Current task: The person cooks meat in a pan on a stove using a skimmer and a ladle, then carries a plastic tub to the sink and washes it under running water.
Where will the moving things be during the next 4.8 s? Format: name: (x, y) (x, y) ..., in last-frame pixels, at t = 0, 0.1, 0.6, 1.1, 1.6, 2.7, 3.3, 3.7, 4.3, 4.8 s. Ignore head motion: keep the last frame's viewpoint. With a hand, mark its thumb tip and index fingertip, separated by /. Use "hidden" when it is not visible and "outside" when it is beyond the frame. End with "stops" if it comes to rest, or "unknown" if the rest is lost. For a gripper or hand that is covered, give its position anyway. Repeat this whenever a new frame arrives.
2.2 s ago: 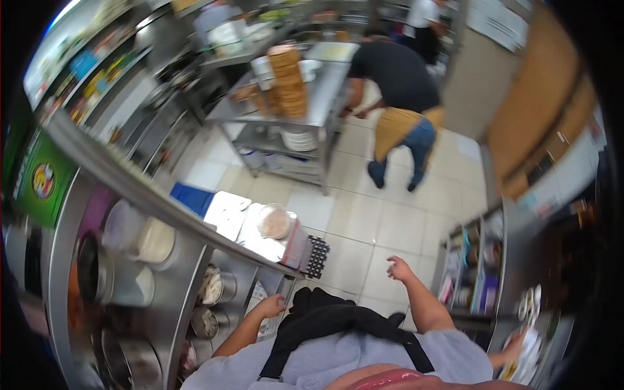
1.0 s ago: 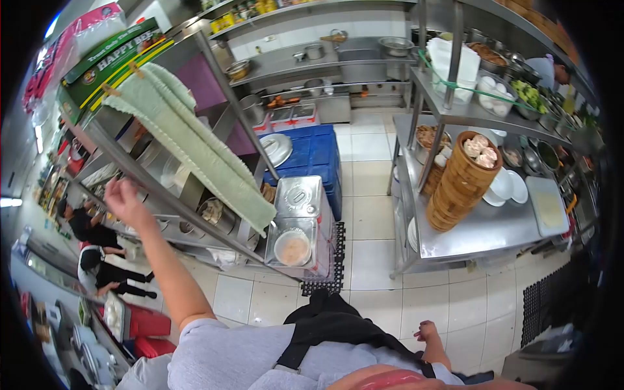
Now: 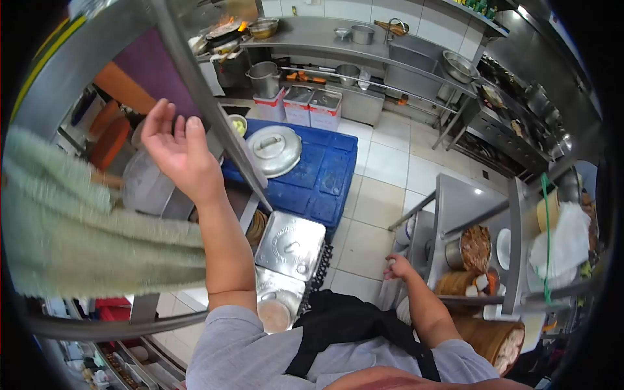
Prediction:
left hand: (191, 120)/(163, 108) (198, 80)/(166, 73) (212, 46)/(177, 51) (191, 63)/(165, 80) (285, 70)/(277, 67) (285, 93)/(288, 92) outside (270, 89)/(269, 95) (244, 103)/(243, 104) (201, 98)/(198, 99)
right hand: (391, 270)/(385, 259) (397, 258)/(391, 248) (406, 171)/(400, 165) (421, 131)/(416, 131) (397, 92)/(391, 94) (371, 63)/(369, 65) (349, 55)/(349, 57) (296, 33)/(295, 34) (244, 40)/(244, 42) (247, 50)/(248, 51)

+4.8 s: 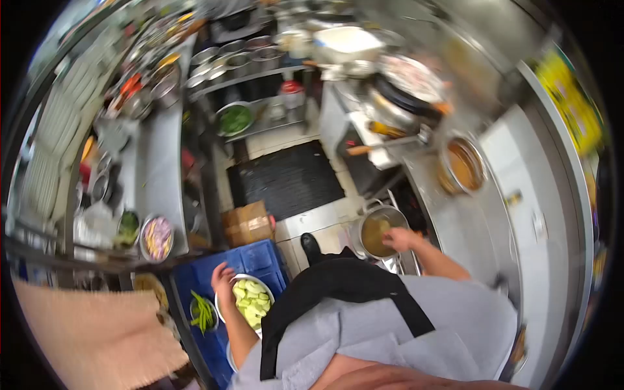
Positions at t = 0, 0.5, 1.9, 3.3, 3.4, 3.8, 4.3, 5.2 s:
perforated metal skimmer with wooden handle: (357, 69) (357, 69) (352, 69) (351, 55) (352, 53) (356, 37) (393, 35) (351, 22)
long steel ladle with wooden handle: (392, 143) (392, 143) (422, 107) (405, 84) (406, 86) (418, 91) (429, 71) (398, 52)
left hand: (229, 272)/(226, 264) (233, 200)/(235, 195) (321, 59)/(323, 56) (322, 52)/(323, 56) (323, 51)/(324, 55) (328, 33)/(329, 41) (370, 35)/(374, 34) (329, 24)/(334, 24)
right hand: (385, 243)/(385, 240) (363, 177)/(358, 167) (384, 104)/(388, 107) (376, 79)/(384, 82) (378, 81)/(385, 84) (385, 86)/(394, 89) (410, 65)/(420, 68) (389, 43)/(394, 46)

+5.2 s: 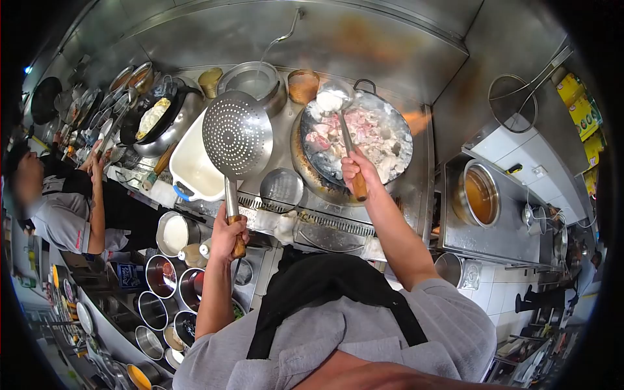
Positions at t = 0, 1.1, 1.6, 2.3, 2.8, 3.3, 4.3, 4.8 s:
perforated metal skimmer with wooden handle: (236, 149) (314, 87) (321, 106) (325, 105) (320, 105) (331, 110) (312, 107) (324, 124)
long steel ladle with wooden handle: (344, 132) (450, 176) (381, 156) (364, 137) (419, 168) (403, 213) (391, 172) (398, 169)
left hand: (245, 224)/(238, 202) (301, 144)/(291, 122) (328, 150)/(320, 144) (324, 146)/(321, 144) (318, 149)/(322, 142) (320, 153)/(325, 144) (302, 160)/(309, 147) (313, 176)/(315, 166)
right hand: (351, 153)/(350, 142) (437, 235)/(453, 209) (372, 186)/(385, 166) (364, 175)/(374, 152) (429, 232)/(435, 195) (430, 272)/(425, 239) (412, 221)/(406, 192) (406, 212)/(408, 183)

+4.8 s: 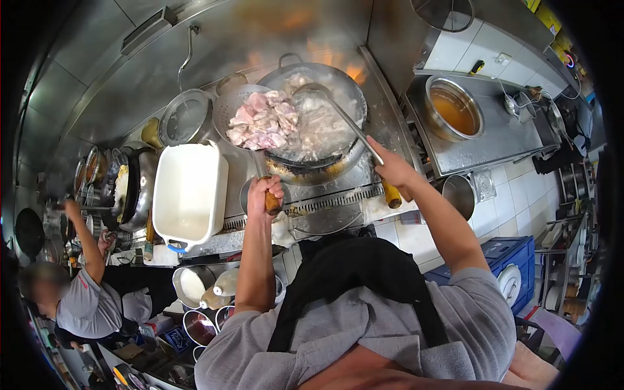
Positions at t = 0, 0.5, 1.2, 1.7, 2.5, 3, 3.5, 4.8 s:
perforated metal skimmer with wooden handle: (252, 129) (268, 92) (230, 159) (245, 205) (253, 205) stops
long steel ladle with wooden handle: (353, 127) (361, 136) (348, 140) (334, 150) (335, 113) (318, 125) (394, 113) (402, 172)
white plastic tub with blue handle: (190, 195) (190, 195) (190, 195) (190, 195) (184, 193) (176, 200) stops
left hand: (271, 180)/(269, 168) (300, 148)/(290, 140) (263, 220)/(253, 211) (268, 263)/(261, 252) (203, 194)/(193, 191) (201, 192)/(197, 194) (248, 222)/(236, 211) (123, 333)/(109, 341)
right hand: (382, 165)/(370, 136) (374, 181)/(374, 150) (375, 182)/(369, 151) (368, 192)/(358, 162) (358, 164)/(349, 130) (344, 178)/(335, 145) (395, 174)/(400, 146) (415, 218)/(409, 211)

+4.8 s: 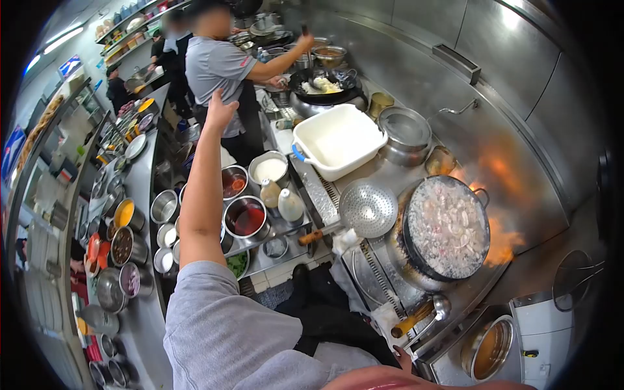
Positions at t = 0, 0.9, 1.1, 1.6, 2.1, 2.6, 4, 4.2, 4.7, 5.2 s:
left hand: (236, 103)/(221, 89) (236, 47)/(221, 41) (234, 54)/(228, 47) (308, 267)/(315, 258) (212, 351)/(206, 344) (213, 383)/(212, 376) (239, 343)/(240, 341) (236, 368)/(234, 367) (240, 326)/(239, 327) (283, 272)/(281, 272)
right hand: (390, 353)/(394, 346) (366, 304)/(373, 301) (366, 312)/(373, 308) (357, 296)/(357, 286) (307, 339)/(301, 333) (341, 281)/(338, 273) (352, 337)/(349, 329) (375, 288)/(371, 283) (343, 280)/(343, 277) (340, 322)/(344, 317)

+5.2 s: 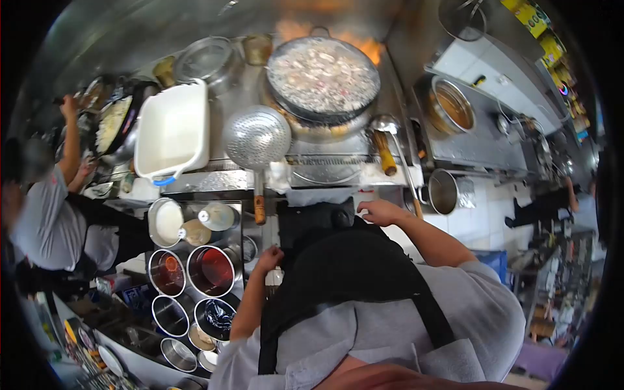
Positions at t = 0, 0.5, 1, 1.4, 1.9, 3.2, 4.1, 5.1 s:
long white towel: (318, 198) (318, 198) (310, 226) (323, 201) stops
left hand: (282, 253)/(280, 255) (319, 206)/(313, 200) (319, 290)/(313, 289) (299, 273)/(295, 260) (286, 267)/(287, 259) (308, 230)/(303, 233) (284, 201)/(286, 210) (283, 277)/(281, 279)
right hand: (364, 217)/(360, 212) (410, 275)/(408, 271) (435, 269)/(432, 269) (414, 255)/(410, 249) (435, 212)/(433, 205) (404, 250)/(400, 249) (426, 250)/(425, 249) (378, 217)/(377, 215)

